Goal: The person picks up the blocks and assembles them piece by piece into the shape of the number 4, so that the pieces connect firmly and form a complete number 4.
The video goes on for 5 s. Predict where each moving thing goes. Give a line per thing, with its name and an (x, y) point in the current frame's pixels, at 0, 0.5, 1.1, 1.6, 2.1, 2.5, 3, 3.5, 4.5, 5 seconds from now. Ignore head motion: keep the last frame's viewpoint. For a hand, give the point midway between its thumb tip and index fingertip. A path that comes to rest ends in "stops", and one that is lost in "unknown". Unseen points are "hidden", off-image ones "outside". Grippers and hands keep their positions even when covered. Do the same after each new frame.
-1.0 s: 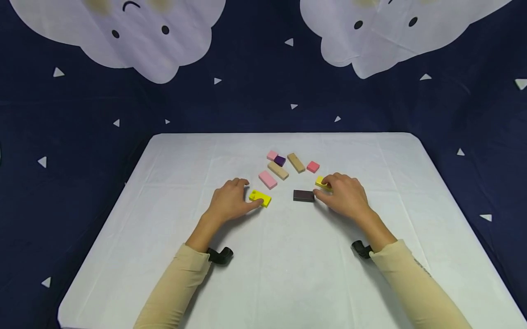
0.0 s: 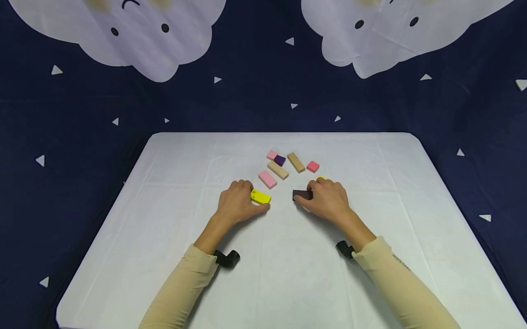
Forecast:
dark brown rectangular block: (302, 195) (301, 194) (301, 194) (301, 196) (299, 198) (297, 201) (298, 201) (299, 204) (293, 220) (294, 225)
right hand: (305, 197) (305, 199) (306, 198) (304, 199) (302, 201) (301, 204) (298, 201) (299, 205) (294, 222) (294, 227)

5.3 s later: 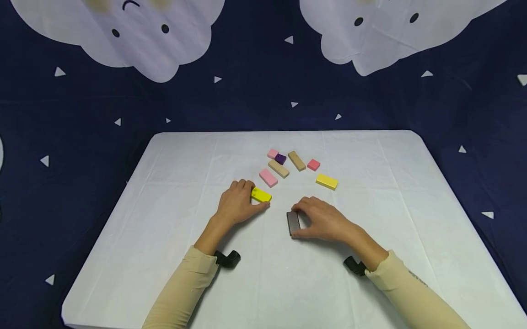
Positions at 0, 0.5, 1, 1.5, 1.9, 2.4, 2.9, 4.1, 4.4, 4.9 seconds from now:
right hand: (294, 224) (297, 213) (295, 223) (294, 224) (301, 210) (305, 196) (307, 185) (317, 162) stops

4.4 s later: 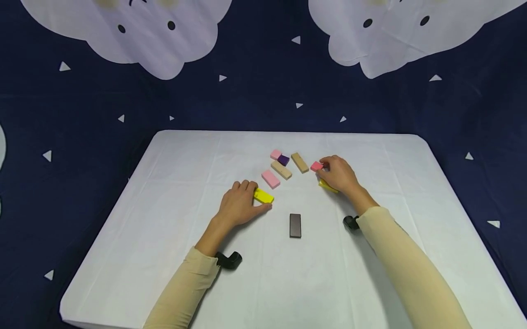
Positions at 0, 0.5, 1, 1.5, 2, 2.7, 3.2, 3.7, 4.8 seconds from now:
bright yellow block with a dark mark: (263, 196) (264, 196) (263, 196) (267, 196) (274, 198) (285, 197) (291, 197) (294, 197) (296, 198)
left hand: (264, 197) (263, 197) (263, 197) (267, 198) (274, 198) (285, 197) (291, 197) (293, 198) (297, 212)

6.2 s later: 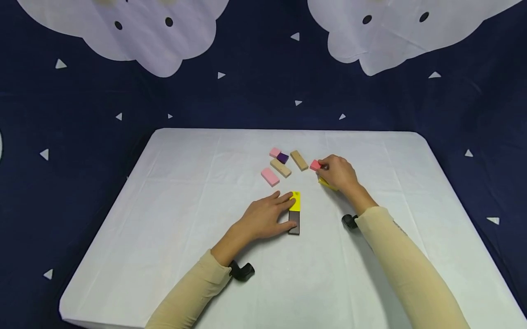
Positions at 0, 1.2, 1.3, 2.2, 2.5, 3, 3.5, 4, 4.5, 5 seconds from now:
small coral pink square block: (315, 165) (315, 166) (315, 166) (312, 171) (309, 173) (303, 177) (297, 182) (295, 184) stops
right hand: (320, 167) (320, 166) (320, 166) (317, 170) (313, 172) (307, 176) (300, 182) (298, 184) stops

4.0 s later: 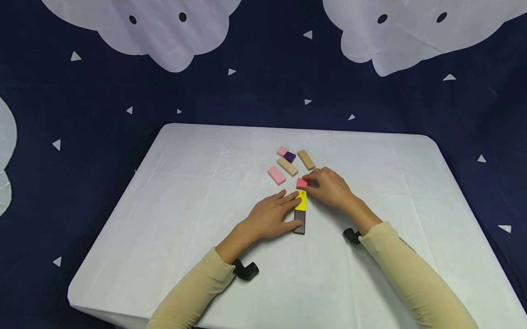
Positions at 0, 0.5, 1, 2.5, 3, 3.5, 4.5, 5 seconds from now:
right hand: (305, 184) (305, 184) (304, 185) (306, 181) (319, 175) (334, 174) (338, 181) (337, 184)

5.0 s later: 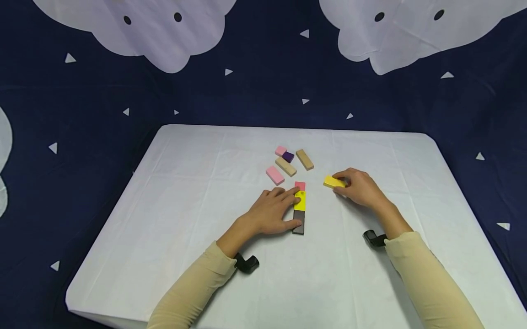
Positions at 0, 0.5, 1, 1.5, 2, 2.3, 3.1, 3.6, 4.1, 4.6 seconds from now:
plain yellow rectangular block: (334, 183) (327, 186) (321, 187) (316, 189) (316, 189) (315, 188) (316, 187) (316, 187) (316, 187) hidden
right hand: (335, 183) (328, 187) (322, 189) (316, 190) (316, 190) (315, 190) (304, 211) (302, 212) (302, 212) (304, 200)

